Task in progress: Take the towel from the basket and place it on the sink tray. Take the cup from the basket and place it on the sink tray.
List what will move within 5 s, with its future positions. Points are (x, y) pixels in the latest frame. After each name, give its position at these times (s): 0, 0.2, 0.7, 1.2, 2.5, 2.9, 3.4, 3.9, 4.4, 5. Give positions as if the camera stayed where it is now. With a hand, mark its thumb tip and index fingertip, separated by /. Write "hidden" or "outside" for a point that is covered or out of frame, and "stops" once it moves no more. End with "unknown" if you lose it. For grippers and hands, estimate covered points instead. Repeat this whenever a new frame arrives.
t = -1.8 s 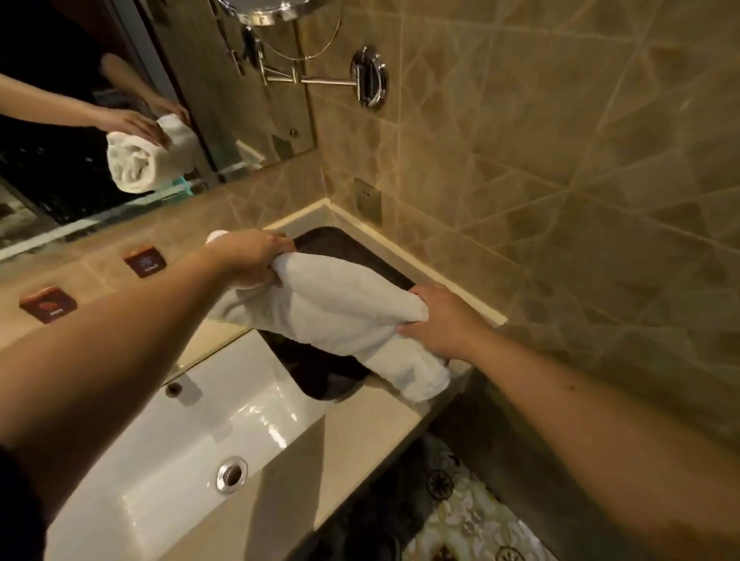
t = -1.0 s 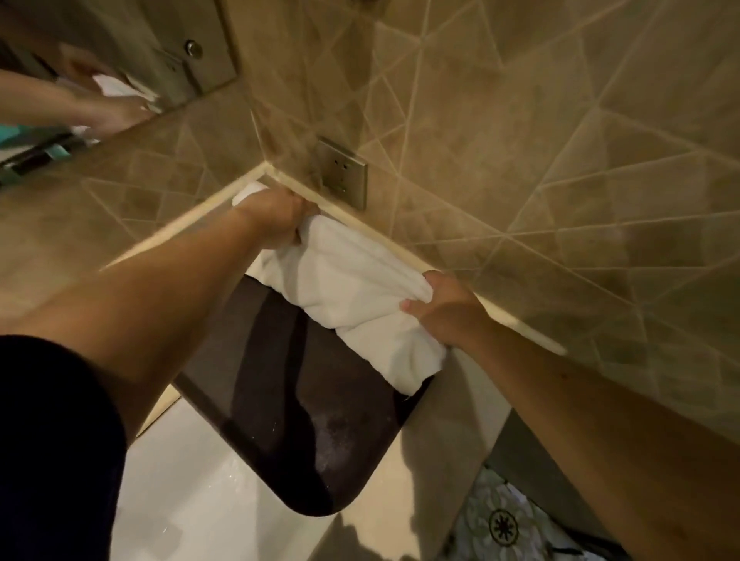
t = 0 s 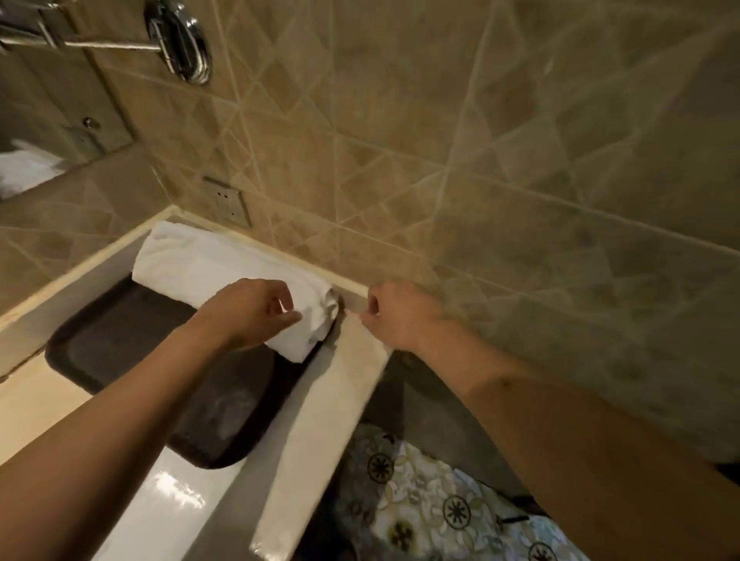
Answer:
left hand: (301, 314)/(290, 313) (426, 367)/(414, 364) outside unknown
right hand: (361, 310)/(374, 312) (487, 377)/(497, 383) outside unknown

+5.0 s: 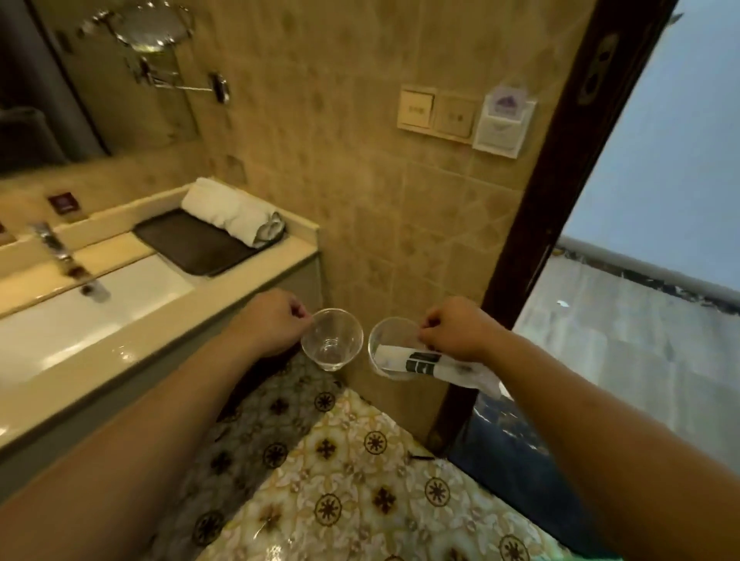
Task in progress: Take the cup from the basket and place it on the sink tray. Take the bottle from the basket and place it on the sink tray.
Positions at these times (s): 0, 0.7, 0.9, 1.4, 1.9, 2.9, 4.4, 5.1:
empty clear plastic cup: (332, 339) (188, 265) (174, 240) (155, 205) (161, 209) stops
clear plastic cup with toiletry packet: (397, 349) (241, 248) (227, 219) (195, 197) (172, 204) (167, 208) hidden hidden
left hand: (316, 320)/(310, 332) (164, 254)/(165, 262) (152, 230)/(151, 237) (135, 200)/(136, 206) (144, 210)/(144, 210) (138, 201)/(137, 212) (592, 481)/(583, 466) outside
right hand: (416, 335)/(420, 346) (261, 242)/(271, 249) (247, 218)/(250, 221) (218, 207)/(219, 203) (192, 214)/(189, 213) (187, 212)/(188, 218) (626, 523)/(636, 545) outside

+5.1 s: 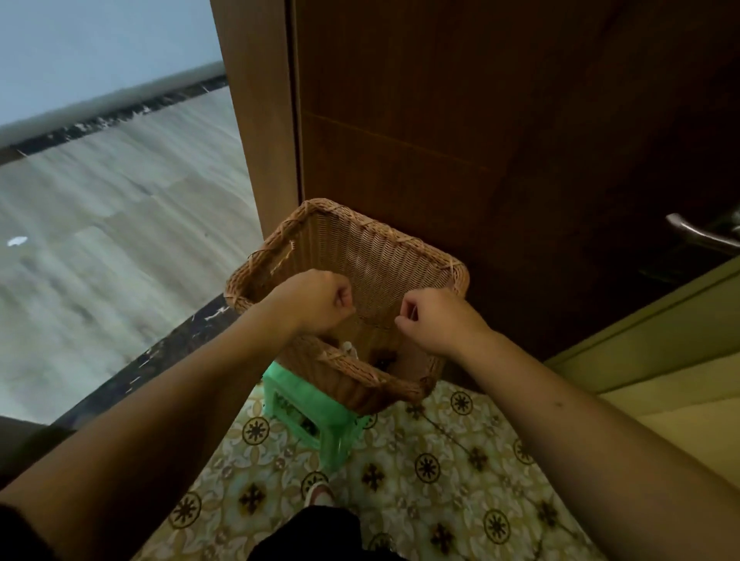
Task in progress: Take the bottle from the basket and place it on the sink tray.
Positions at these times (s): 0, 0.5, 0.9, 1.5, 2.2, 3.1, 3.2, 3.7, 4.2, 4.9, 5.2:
white pump bottle: (349, 352) (349, 352) (353, 351) (352, 330) (224, 246) hidden hidden hidden hidden hidden hidden
dark pump bottle: (383, 360) (383, 360) (383, 358) (395, 328) (310, 233) hidden hidden hidden hidden hidden hidden
left hand: (351, 307)/(345, 310) (347, 313)/(339, 309) (350, 356)/(340, 349) (351, 315)/(337, 316) (185, 209)/(157, 198) unknown
right hand: (396, 317)/(403, 324) (372, 311)/(376, 311) (383, 365)/(376, 359) (388, 341)/(380, 336) (276, 219)/(266, 202) unknown

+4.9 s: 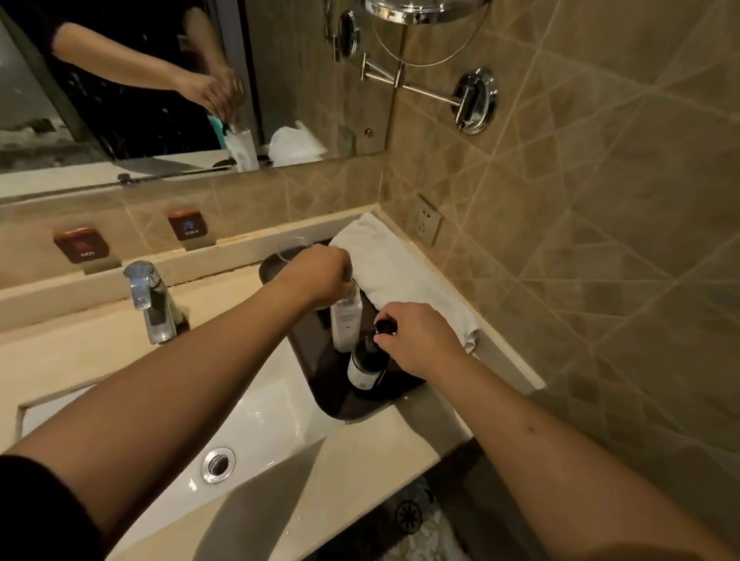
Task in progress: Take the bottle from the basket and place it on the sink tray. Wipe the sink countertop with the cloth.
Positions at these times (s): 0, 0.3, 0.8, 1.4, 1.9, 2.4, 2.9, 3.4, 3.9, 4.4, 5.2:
left hand: (353, 283)/(344, 281) (352, 275)/(346, 273) (360, 271)/(351, 267) (353, 290)/(338, 270) (272, 479)/(258, 459) outside unknown
right hand: (378, 334)/(377, 325) (370, 331)/(370, 322) (371, 338)/(371, 328) (370, 338)/(370, 303) (310, 407)/(309, 384) outside outside outside outside outside outside

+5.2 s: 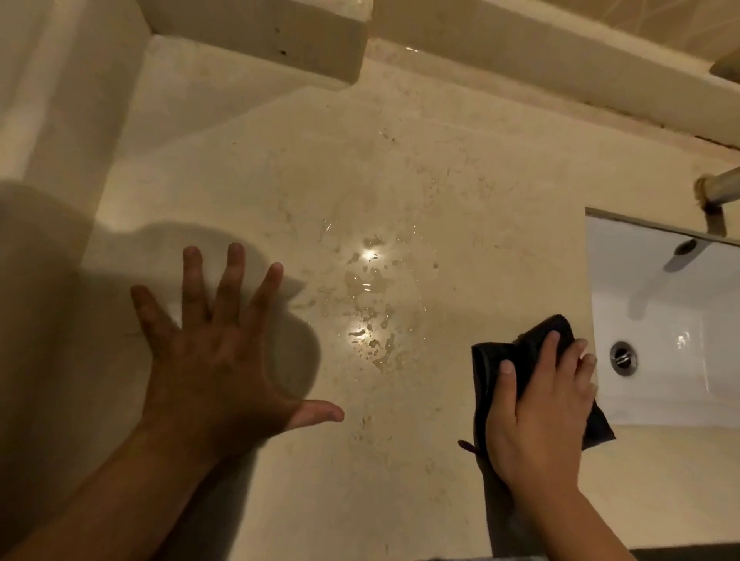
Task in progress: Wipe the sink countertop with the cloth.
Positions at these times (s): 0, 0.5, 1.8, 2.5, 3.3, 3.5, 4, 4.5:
dark navy cloth: (538, 396) (398, 357) (388, 245) (505, 351) (351, 182) (353, 270) (492, 300) (351, 224)
left hand: (337, 411)/(272, 272) (336, 425)/(272, 278) (331, 409)/(252, 271) (330, 339)/(249, 203) unknown
right hand: (514, 363)/(556, 335) (351, 347)/(376, 291) (331, 239)/(358, 185) (465, 338)/(498, 282) (291, 173)/(312, 117) (295, 278)/(310, 210) (445, 287)/(469, 234) (266, 234)/(296, 173)

